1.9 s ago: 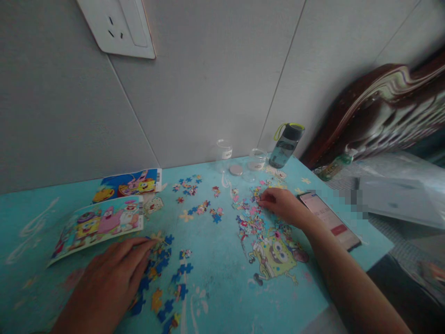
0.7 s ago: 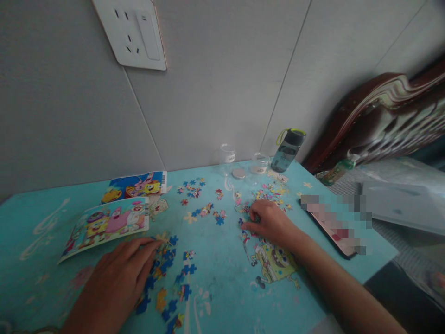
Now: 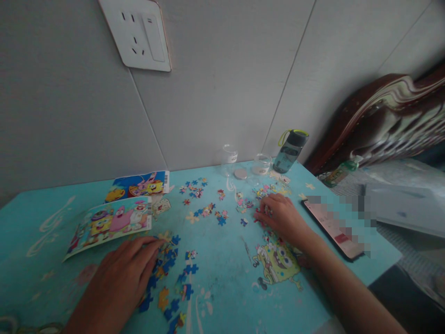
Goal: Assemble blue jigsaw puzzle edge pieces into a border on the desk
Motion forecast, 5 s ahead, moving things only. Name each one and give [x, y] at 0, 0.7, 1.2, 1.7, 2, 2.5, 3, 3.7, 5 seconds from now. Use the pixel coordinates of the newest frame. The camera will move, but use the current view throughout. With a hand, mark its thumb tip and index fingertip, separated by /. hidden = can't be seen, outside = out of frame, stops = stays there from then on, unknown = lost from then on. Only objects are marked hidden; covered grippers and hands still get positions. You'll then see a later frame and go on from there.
right hand: [254, 217]/[261, 215] [251, 219]/[253, 217] [256, 215]/[251, 212] [261, 216]/[253, 212] [263, 214]/[255, 209] [269, 205]/[263, 201] [262, 211]/[259, 210] [264, 210]/[270, 214] [222, 220]/[225, 218]

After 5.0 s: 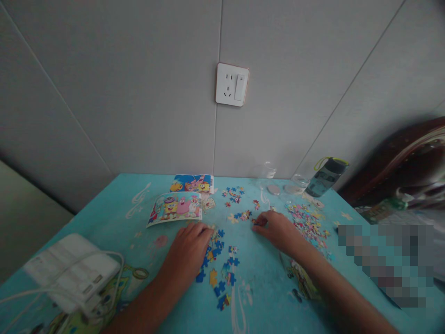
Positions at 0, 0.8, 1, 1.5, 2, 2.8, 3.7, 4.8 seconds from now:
blue puzzle edge piece: [254, 223] [252, 225] [252, 226] [249, 229] [250, 228] [252, 225] [260, 230] [259, 229]
right hand: [258, 227]/[260, 226] [260, 227]/[258, 230] [257, 227]/[257, 231] [254, 231]/[253, 229] [254, 229]/[254, 229] [257, 226]/[254, 228] [265, 211]/[262, 212] [261, 229]/[260, 228]

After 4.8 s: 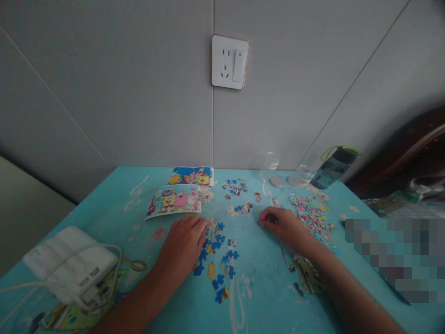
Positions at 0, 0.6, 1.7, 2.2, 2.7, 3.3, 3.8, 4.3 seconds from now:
blue puzzle edge piece: [260, 222] [232, 185] hidden hidden hidden hidden hidden hidden
pink and white puzzle piece: hidden hidden [264, 217] [264, 218] [258, 223] [235, 239] stops
left hand: [205, 229]/[210, 228] [207, 228]/[211, 228] [207, 232]/[213, 231] [207, 233]/[213, 232] [217, 236]/[222, 234] [228, 238]/[231, 238] stops
right hand: [262, 222]/[261, 221] [236, 188]/[234, 188] [266, 219]/[265, 217] [266, 220]/[264, 214] [261, 218]/[258, 216] [237, 240]/[235, 235] [234, 244]/[231, 236] [233, 245]/[230, 238]

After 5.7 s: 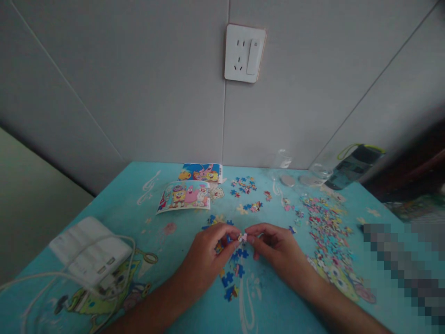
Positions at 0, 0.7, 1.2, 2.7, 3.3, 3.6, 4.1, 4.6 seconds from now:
pink and white puzzle piece: [243, 238] [301, 214] hidden hidden hidden hidden hidden hidden
left hand: [238, 241]/[241, 235] [232, 243]/[240, 238] [232, 244]/[239, 240] [224, 237]/[231, 233] [226, 239]/[231, 235] [227, 239]/[231, 234] [214, 223]/[220, 219] [218, 230]/[225, 227]
right hand: [249, 237]/[245, 234] [306, 208]/[299, 201] [294, 228]/[295, 229] [300, 208]/[294, 207] [290, 215]/[289, 214] [291, 215]/[291, 217] [291, 216]/[292, 218] [290, 223]/[292, 223]

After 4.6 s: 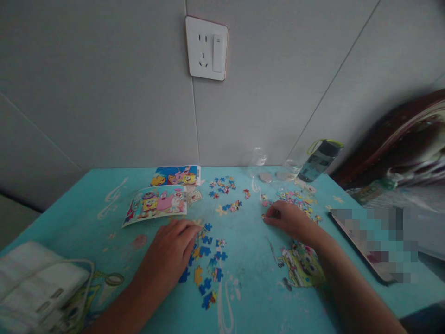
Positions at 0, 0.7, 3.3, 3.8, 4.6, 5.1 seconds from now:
right hand: [267, 218]/[269, 218] [245, 195]/[245, 197] [285, 198]/[280, 198] [280, 201]/[280, 200] [260, 205]/[255, 204] [238, 208]/[236, 206]

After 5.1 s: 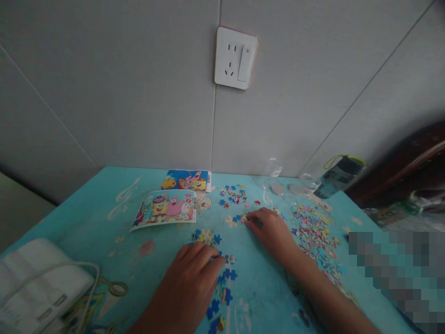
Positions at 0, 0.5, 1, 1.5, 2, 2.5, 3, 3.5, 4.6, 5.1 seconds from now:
left hand: [216, 267]/[229, 265] [216, 265]/[228, 263] [213, 263]/[225, 260] [214, 265]/[226, 262] [214, 265]/[226, 262] [210, 266]/[221, 258] [205, 270]/[218, 258] [205, 269]/[219, 258] [211, 260]/[222, 258] [191, 237]/[198, 229]
right hand: [249, 221]/[247, 219] [264, 206]/[260, 206] [243, 220]/[238, 214] [239, 221]/[238, 221] [245, 231]/[237, 224] [249, 245]/[246, 246] [248, 249]/[249, 253] [268, 230]/[265, 228] [278, 218]/[272, 213] [283, 221]/[284, 219]

